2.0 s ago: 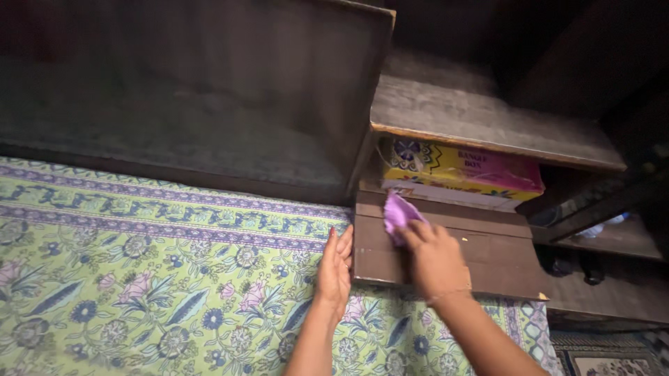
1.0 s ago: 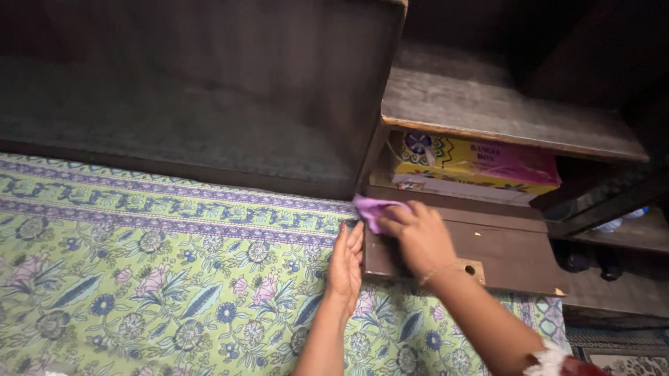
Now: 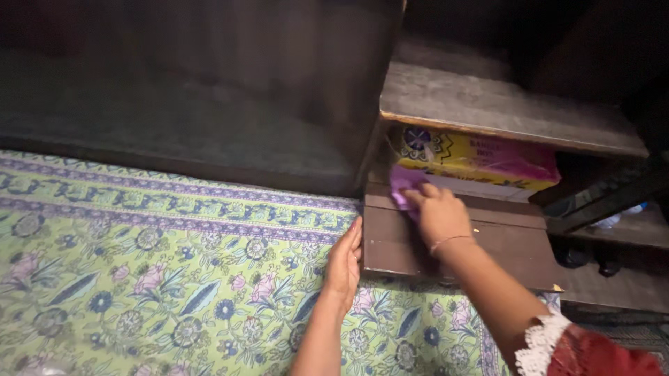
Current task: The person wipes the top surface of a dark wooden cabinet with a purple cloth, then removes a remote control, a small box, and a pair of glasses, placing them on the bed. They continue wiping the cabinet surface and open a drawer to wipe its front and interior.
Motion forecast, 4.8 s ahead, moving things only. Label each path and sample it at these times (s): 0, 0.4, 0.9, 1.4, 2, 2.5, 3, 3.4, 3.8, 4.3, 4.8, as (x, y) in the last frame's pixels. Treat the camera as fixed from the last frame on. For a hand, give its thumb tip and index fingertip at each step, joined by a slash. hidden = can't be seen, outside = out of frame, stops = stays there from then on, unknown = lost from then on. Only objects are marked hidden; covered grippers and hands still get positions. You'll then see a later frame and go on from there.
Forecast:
purple cloth: (407, 188) (527, 210) (535, 256) (383, 235) (542, 263) (391, 242) (441, 258) (379, 242) (475, 241) (430, 239) (451, 240)
left hand: (351, 225)/(362, 218) (357, 229)/(364, 219) (367, 239)/(364, 219) (366, 246)/(365, 218) (370, 240)/(365, 218) stops
right hand: (422, 208)/(407, 194) (533, 220)/(527, 212) (527, 252)/(544, 262) (380, 268)/(376, 241) (530, 273)/(536, 264) (387, 273)/(388, 251) (436, 291)/(435, 263) (381, 275)/(380, 253) (468, 263)/(477, 250) (423, 259)/(431, 250) (446, 265)/(452, 247)

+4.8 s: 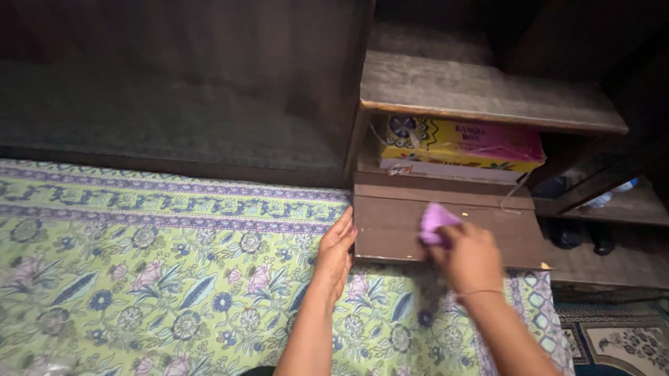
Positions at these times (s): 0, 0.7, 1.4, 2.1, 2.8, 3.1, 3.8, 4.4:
purple cloth: (438, 223) (375, 231) (511, 236) (439, 238) (437, 229) (372, 231) (541, 245) (373, 225)
right hand: (434, 249)/(440, 231) (377, 261)/(379, 241) (497, 247)/(514, 239) (444, 257)/(438, 235) (430, 254)/(436, 232) (369, 266)/(369, 236) (533, 255)/(545, 241) (368, 251)/(375, 228)

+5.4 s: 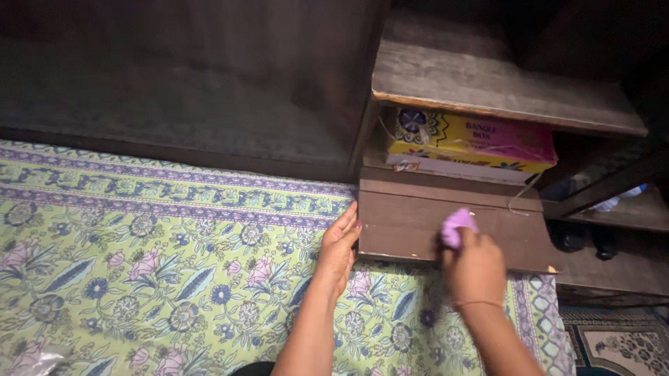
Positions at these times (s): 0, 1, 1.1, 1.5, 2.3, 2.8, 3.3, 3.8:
purple cloth: (458, 227) (498, 233) (476, 231) (393, 228) (534, 248) (530, 245) (525, 239) (525, 287)
left hand: (360, 225)/(357, 203) (377, 232)/(365, 197) stops
right hand: (447, 253)/(463, 233) (483, 250)/(499, 234) (463, 250)/(479, 232) (387, 254)/(393, 228) (512, 257)/(536, 252) (518, 264)/(531, 251) (516, 259)/(528, 243) (522, 277)/(550, 270)

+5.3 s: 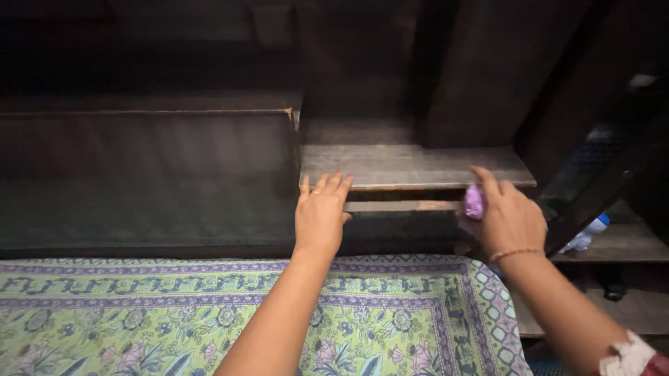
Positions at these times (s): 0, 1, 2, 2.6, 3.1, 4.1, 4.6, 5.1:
purple cloth: (473, 206) (441, 206) (438, 209) (441, 212) (425, 228) (321, 217) (325, 209) (340, 237)
left hand: (346, 219)/(348, 175) (402, 215)/(399, 173) (400, 212)/(396, 177) (405, 212)/(399, 180) (393, 225)/(382, 204) (314, 227)/(308, 220) (318, 221)/(312, 215) (340, 244)/(334, 240)
right hand: (459, 220)/(477, 173) (431, 213)/(437, 184) (426, 212)/(437, 189) (433, 223)/(438, 191) (439, 208)/(460, 219) (326, 240)/(323, 220) (330, 235)/(324, 212) (347, 257)/(345, 241)

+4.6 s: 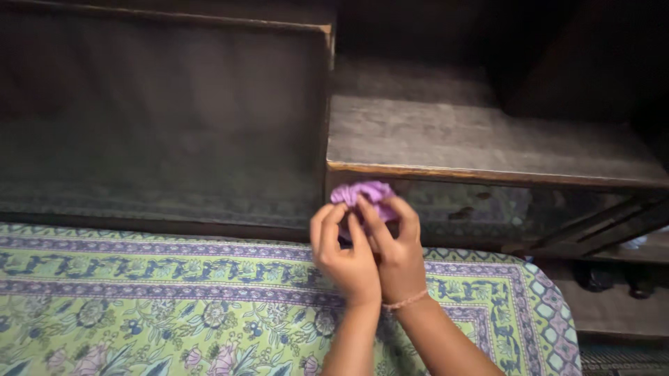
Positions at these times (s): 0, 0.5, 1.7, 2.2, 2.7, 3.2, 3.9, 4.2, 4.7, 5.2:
purple cloth: (363, 198) (375, 231) (431, 244) stops
left hand: (351, 215)/(344, 207) (374, 242)/(367, 235) (443, 268)/(449, 241) stops
right hand: (366, 235)/(362, 204) (381, 257)/(380, 237) (439, 253)/(454, 251) stops

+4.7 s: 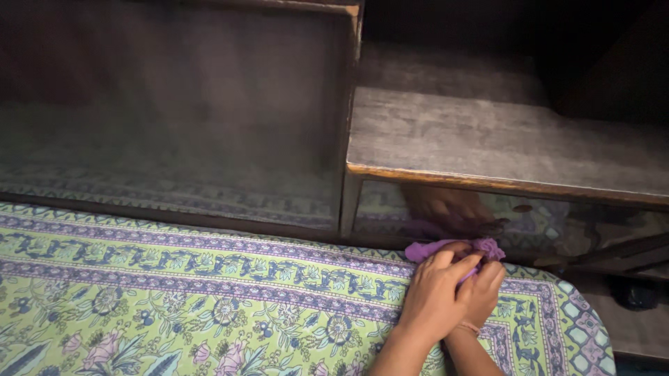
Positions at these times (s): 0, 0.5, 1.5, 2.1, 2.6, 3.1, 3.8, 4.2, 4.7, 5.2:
purple cloth: (456, 253) (456, 253) (550, 264) (481, 254) (546, 259) (622, 231) (527, 216) (556, 224) (519, 212) (647, 216)
left hand: (471, 279)/(478, 256) (471, 279)/(480, 255) (436, 256)/(432, 247) (428, 250)/(424, 247) (422, 249)/(419, 246) (424, 237)/(416, 244) (424, 236)/(414, 242) (426, 236)/(415, 241) (427, 219)/(411, 201) (432, 220)/(396, 184)
right hand: (465, 262)/(479, 267) (463, 262)/(480, 264) (564, 251)/(590, 255) (475, 253)/(515, 248) (543, 257)/(577, 265) (588, 242)/(656, 245) (486, 241)/(533, 209) (511, 237)/(566, 212) (469, 230)/(520, 203) (609, 222)/outside

